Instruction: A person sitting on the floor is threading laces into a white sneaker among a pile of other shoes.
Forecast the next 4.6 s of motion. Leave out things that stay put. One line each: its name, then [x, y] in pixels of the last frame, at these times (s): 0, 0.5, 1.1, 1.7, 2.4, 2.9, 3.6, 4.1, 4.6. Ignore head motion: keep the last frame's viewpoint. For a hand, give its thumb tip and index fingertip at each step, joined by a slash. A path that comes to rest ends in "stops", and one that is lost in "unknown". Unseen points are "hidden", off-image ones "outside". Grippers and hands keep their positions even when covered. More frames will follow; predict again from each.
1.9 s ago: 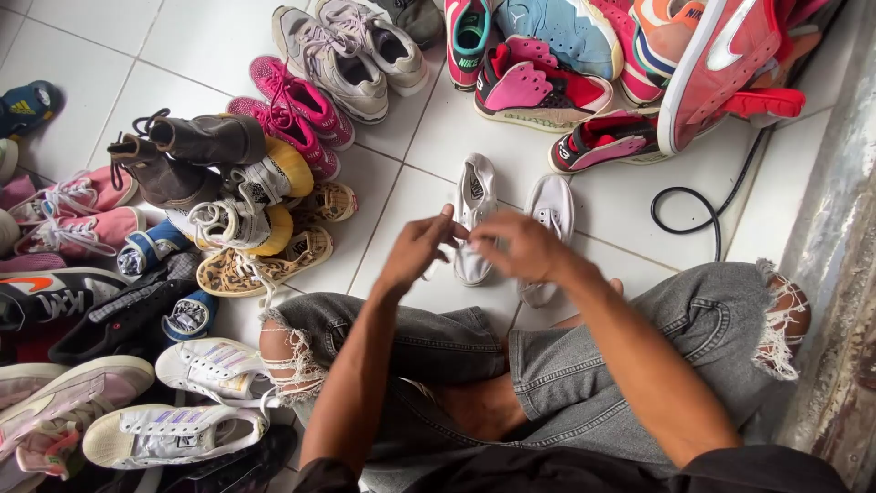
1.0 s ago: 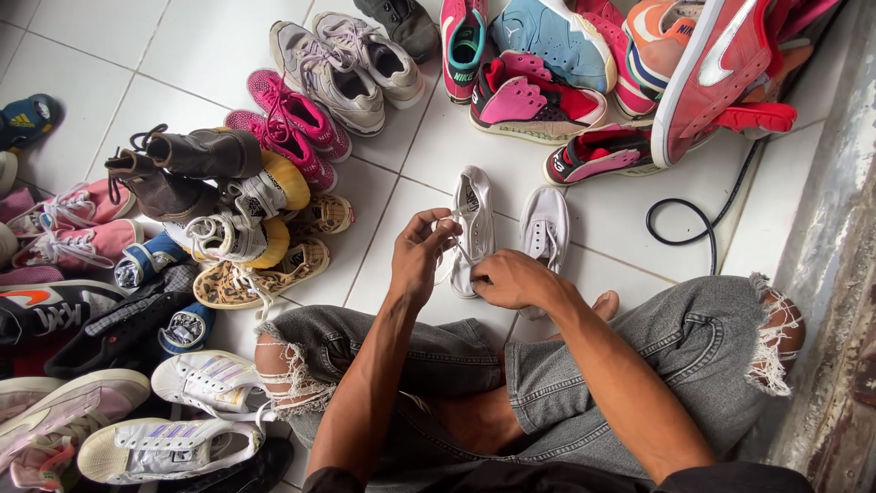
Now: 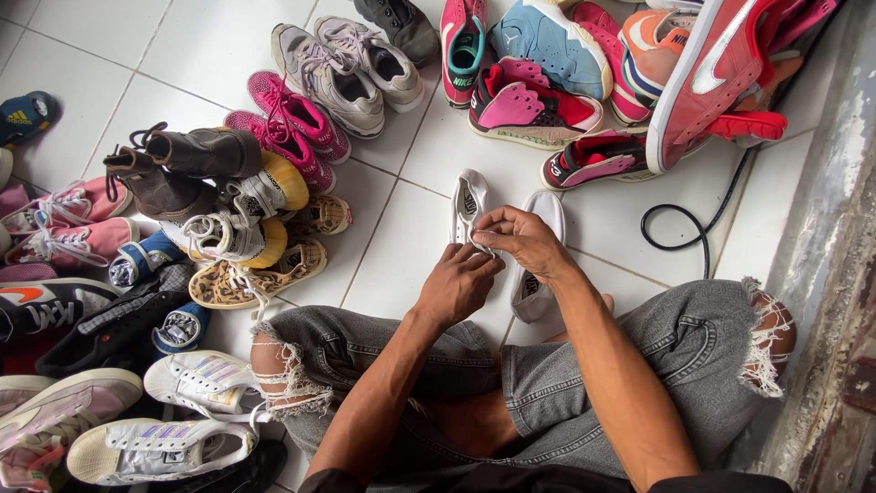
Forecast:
white shoelace: [478, 244] [470, 241] [487, 237] [480, 254] [485, 246] [476, 245] [465, 235] [433, 211] [475, 242]
left hand: [488, 272]/[499, 268] [486, 270]/[496, 267] [494, 250]/[495, 244] [491, 253]/[489, 254] [483, 245]/[493, 248] [479, 239]/[482, 233] [449, 221]/[460, 209] [353, 200]/[362, 184] [462, 265]/[462, 246]
right hand: [475, 239]/[478, 225] [474, 235]/[478, 225] [530, 183]/[480, 199] [478, 244]/[477, 233] [487, 235]/[490, 223] [482, 232]/[472, 227] [475, 246]/[475, 263] [486, 229]/[476, 236] [490, 210]/[478, 209]

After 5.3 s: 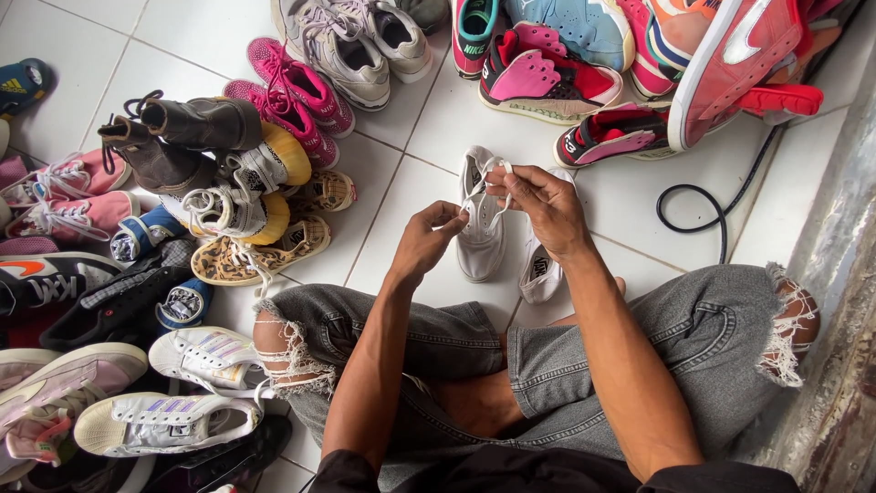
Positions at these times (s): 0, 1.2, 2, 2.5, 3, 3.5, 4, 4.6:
white shoelace: [482, 194] [472, 210] [463, 213] [451, 215] [449, 223] [454, 216] [471, 216] [480, 218]
left hand: [468, 219]/[467, 218] [496, 236]/[482, 225] [464, 201]/[465, 207] [427, 191]/[442, 190] [484, 224]/[485, 246] [415, 188]/[424, 185] [459, 205]/[478, 201] [479, 216]/[490, 220]
right hand: [504, 176]/[494, 168] [502, 179]/[494, 168] [486, 229]/[480, 221] [497, 239]/[496, 237] [496, 235]/[495, 230] [509, 240]/[510, 238] [480, 243]/[474, 228] [514, 188]/[495, 190]

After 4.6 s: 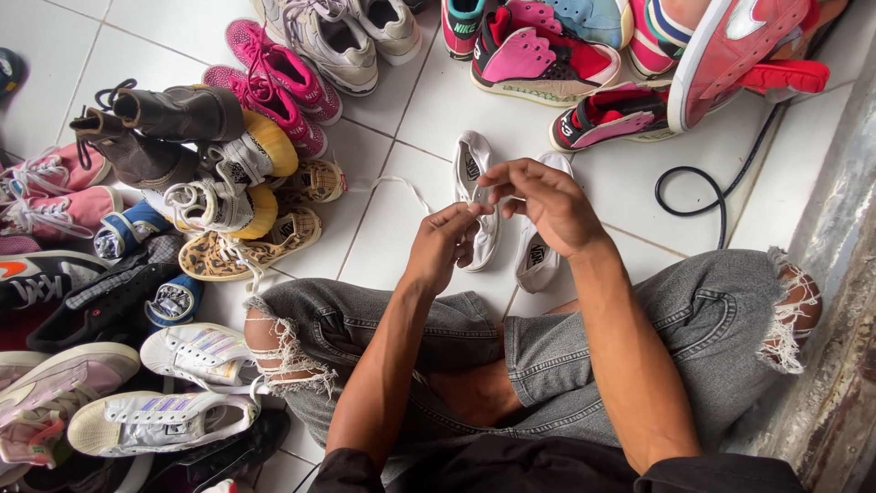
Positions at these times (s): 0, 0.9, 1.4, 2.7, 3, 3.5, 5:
white shoelace: [476, 207] [476, 202] [484, 209] [464, 205] [463, 205] [461, 211] [464, 220]
left hand: [475, 205]/[487, 209] [455, 188]/[466, 194] [491, 216]/[490, 200] [471, 200]/[465, 190] [464, 201]/[462, 190] [452, 217]/[456, 214] [434, 200]/[438, 195]
right hand: [511, 175]/[491, 177] [537, 207]/[536, 214] [492, 191]/[486, 186] [478, 215]/[472, 209] [473, 218]/[470, 211] [475, 210]/[471, 208] [488, 224]/[496, 222]

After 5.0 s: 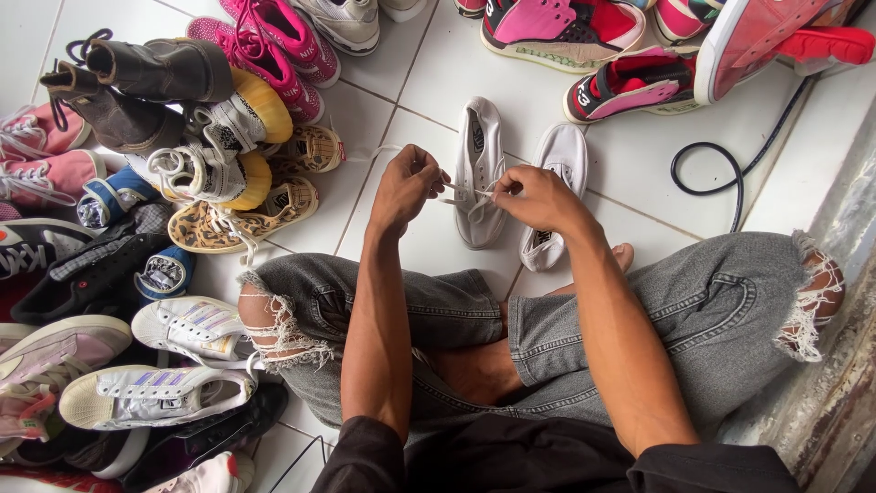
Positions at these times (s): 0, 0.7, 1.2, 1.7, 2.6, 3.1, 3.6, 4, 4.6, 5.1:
left hand: [438, 174]/[442, 169] [415, 162]/[423, 152] [401, 159]/[416, 149] [449, 188]/[447, 189] [433, 168]/[433, 171] [417, 156]/[421, 162] [456, 194]/[453, 180] [453, 193]/[453, 193] [448, 174]/[439, 207] [456, 193]/[458, 189]
right hand: [494, 201]/[502, 199] [509, 180]/[506, 162] [491, 196]/[489, 174] [491, 196]/[490, 168] [488, 211]/[484, 198] [497, 200]/[502, 193] [498, 196]/[488, 176] [493, 202]/[487, 184] [487, 191]/[486, 193] [486, 188]/[485, 192]

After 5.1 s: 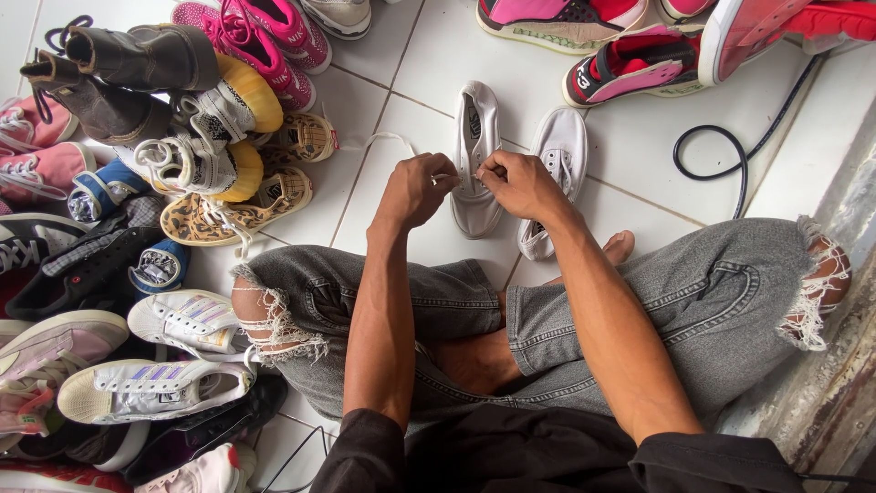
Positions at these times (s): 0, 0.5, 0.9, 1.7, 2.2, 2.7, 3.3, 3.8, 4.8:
white shoelace: [460, 185] [457, 184] [452, 183] [449, 182] [449, 185] [461, 161] [469, 154] [482, 158] [453, 179]
left hand: [453, 181]/[456, 176] [437, 173]/[437, 188] [426, 168]/[426, 182] [419, 169]/[419, 159] [462, 192]/[452, 186] [485, 183]/[486, 180] [468, 168]/[451, 146] [450, 162]/[445, 158] [458, 159]/[459, 159]
right hand: [484, 175]/[483, 179] [485, 174]/[481, 172] [477, 167]/[489, 162] [477, 166]/[492, 164] [458, 194]/[455, 186] [479, 157]/[476, 160] [497, 140]/[492, 141] [543, 129]/[529, 138] [451, 211]/[452, 211]

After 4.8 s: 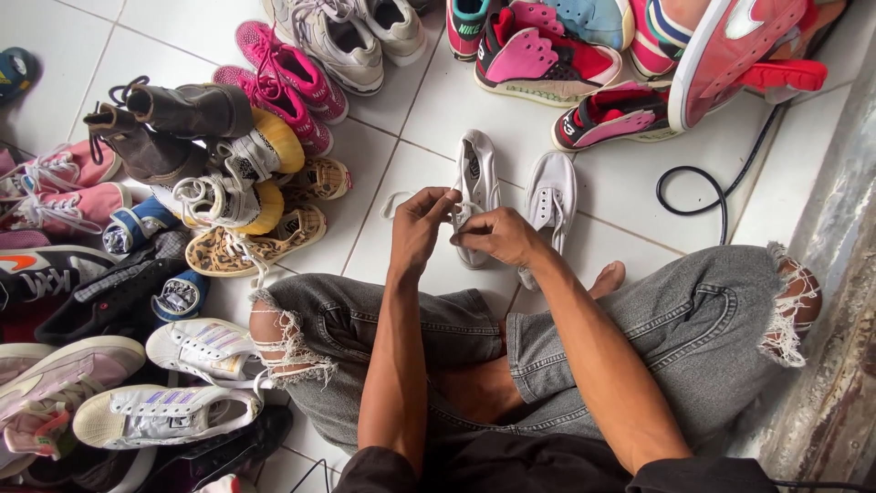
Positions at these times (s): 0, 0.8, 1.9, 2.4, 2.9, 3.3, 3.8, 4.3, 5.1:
white shoelace: [454, 211] [457, 215] [432, 199] [432, 198] [433, 197] [430, 196] [429, 197] [432, 197] [448, 213]
left hand: [459, 194]/[460, 194] [471, 215]/[472, 218] [467, 214]/[461, 216] [467, 216]/[461, 218] [468, 221]/[466, 219] [467, 226]/[464, 223] [464, 233]/[461, 232] [470, 228]/[470, 226] [466, 225]/[471, 220]
right hand: [452, 240]/[454, 240] [479, 199]/[476, 198] [487, 203]/[482, 190] [482, 196]/[487, 190] [485, 198]/[488, 190] [479, 203]/[482, 195] [475, 212]/[477, 204] [476, 211]/[474, 200] [493, 227]/[501, 226]

